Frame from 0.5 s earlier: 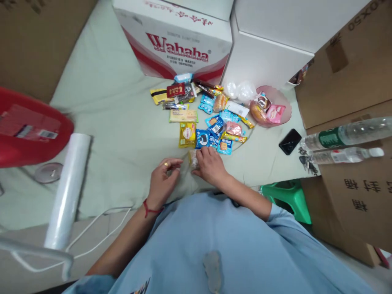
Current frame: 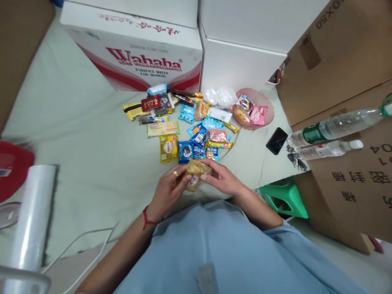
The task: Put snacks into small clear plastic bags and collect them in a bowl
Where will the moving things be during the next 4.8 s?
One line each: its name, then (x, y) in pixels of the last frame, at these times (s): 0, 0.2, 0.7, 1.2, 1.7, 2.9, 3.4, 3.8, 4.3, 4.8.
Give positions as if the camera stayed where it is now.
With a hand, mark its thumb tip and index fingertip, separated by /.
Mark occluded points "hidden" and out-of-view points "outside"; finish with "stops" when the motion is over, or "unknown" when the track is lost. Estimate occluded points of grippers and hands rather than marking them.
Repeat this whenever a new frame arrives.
yellow snack wrapped in clear plastic: (197, 170) (218, 157) (257, 93) (246, 98) stops
small clear plastic bag: hidden hidden hidden hidden hidden (231, 98) (213, 149) (195, 156) (190, 155) (184, 162)
left hand: (193, 176)/(196, 169) (202, 175)/(204, 163) (179, 189)/(181, 186) (166, 186)/(170, 181) (163, 188)/(168, 184) (163, 194)/(169, 189) (182, 174)/(181, 176) (193, 164)/(193, 165) (177, 163)/(178, 163) (181, 168)/(179, 167)
right hand: (198, 177)/(194, 165) (224, 155)/(222, 148) (259, 98)/(258, 98) (260, 91)/(259, 90) (233, 99)/(230, 99) (237, 96)/(237, 99) (219, 147)/(222, 148) (202, 159)/(206, 162) (211, 153)/(213, 159) (186, 168)/(187, 168)

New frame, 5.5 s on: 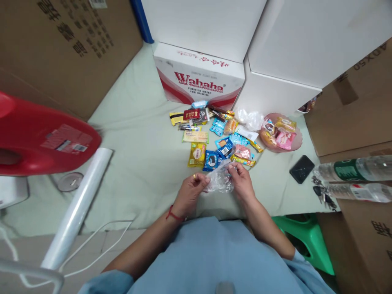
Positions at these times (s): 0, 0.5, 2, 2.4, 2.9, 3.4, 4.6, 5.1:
small clear plastic bag: (219, 178) (221, 175) (227, 183) (222, 178) (222, 176) (204, 180) (201, 181) (192, 183)
left hand: (211, 178)/(204, 184) (206, 182)/(202, 186) (219, 179)/(216, 180) (207, 173)/(202, 175) (213, 182)/(207, 187) (170, 181)/(165, 184) (176, 177)/(167, 178) (183, 182)/(181, 179)
right hand: (228, 166)/(228, 169) (236, 167)/(235, 170) unknown

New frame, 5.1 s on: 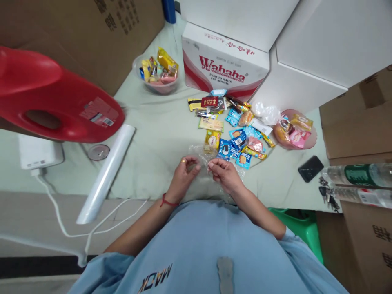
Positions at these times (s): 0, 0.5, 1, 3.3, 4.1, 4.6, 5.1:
small clear plastic bag: (208, 166) (216, 172) (218, 171) (224, 182) (213, 187) (221, 188) (221, 188)
orange-beige pastry packet: (246, 118) (246, 118) (246, 118) (243, 139) (220, 177) (226, 178) (226, 178)
left hand: (200, 163)/(196, 162) (193, 153)/(187, 159) (190, 164)/(189, 154) (207, 183)/(211, 167) (205, 183)/(208, 164) (203, 182)/(207, 165) (202, 181)/(207, 165)
right hand: (208, 165)/(209, 167) (246, 161)/(247, 163) (252, 164)/(252, 168) (250, 140)/(251, 135) (223, 183)/(220, 172) (248, 142)/(243, 142) (241, 127)/(239, 125)

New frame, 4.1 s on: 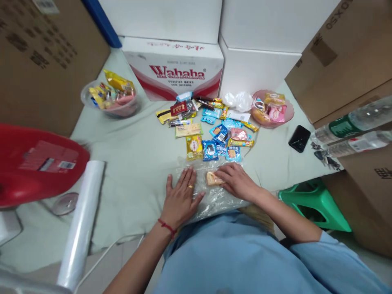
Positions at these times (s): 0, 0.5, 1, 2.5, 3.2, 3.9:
small clear plastic bag: (211, 191) (220, 189) (220, 189) (213, 186) (210, 190) (208, 187)
orange-beige pastry packet: (214, 178) (220, 177) (220, 177) (220, 177) (208, 183) (214, 178)
small dark snack stick: (180, 123) (180, 123) (180, 123) (220, 171) (205, 178) (212, 175)
left hand: (202, 190)/(198, 170) (199, 190)/(197, 171) (198, 190)/(197, 171) (199, 189)/(198, 170) (198, 190)/(193, 169) (183, 202)/(189, 179)
right hand: (220, 183)/(214, 173) (230, 133)/(227, 134) (220, 122)/(218, 120) (223, 183)/(220, 166) (209, 188)/(206, 177) (227, 190)/(219, 171)

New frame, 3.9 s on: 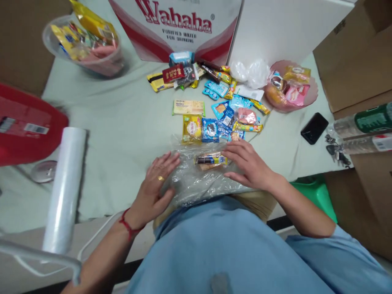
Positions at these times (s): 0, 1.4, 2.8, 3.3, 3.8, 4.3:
small clear plastic bag: (203, 173) (193, 161) (201, 163) (204, 163) (216, 154) (215, 154)
orange-beige pastry packet: (211, 164) (207, 164) (203, 165) (203, 167) (210, 154) (210, 154)
small dark snack stick: (209, 160) (204, 159) (203, 158) (205, 159) (209, 150) (209, 150)
left hand: (175, 186)/(182, 162) (172, 182)/(177, 172) (182, 164)/(185, 164) (187, 167)/(180, 167) (212, 169)/(214, 151) (210, 166)/(218, 153)
right hand: (225, 179)/(218, 157) (207, 162)/(202, 158) (213, 171)/(202, 170) (208, 177)/(203, 169) (224, 168)/(217, 166) (230, 153)/(235, 154)

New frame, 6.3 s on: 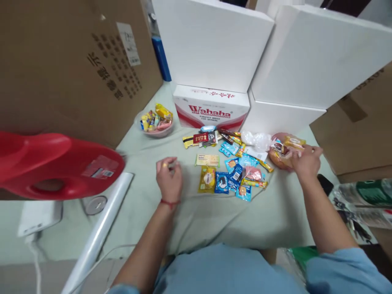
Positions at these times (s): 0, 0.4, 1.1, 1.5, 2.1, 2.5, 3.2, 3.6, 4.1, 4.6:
clear plastic bowl of snacks: (154, 122) (155, 120) (169, 156) stops
small clear plastic bag: hidden hidden (264, 143) (261, 148) (242, 182) (236, 187) (231, 195) (228, 196) stops
left hand: (176, 162)/(176, 157) (171, 131)/(167, 130) (196, 221)/(204, 213) (191, 227)/(196, 225) (229, 192)/(228, 191) (232, 194)/(232, 199) (214, 201)/(215, 203) (220, 200)/(221, 202) (208, 191)/(207, 197) (215, 196)/(210, 200)
right hand: (294, 152)/(299, 148) (305, 202)/(303, 199) (282, 155)/(279, 153) (269, 144)/(267, 143) (240, 182)/(241, 182) (240, 185)/(238, 187) (236, 193)/(236, 195) (234, 195)/(236, 197) (239, 197)/(238, 199) (246, 200)/(246, 200)

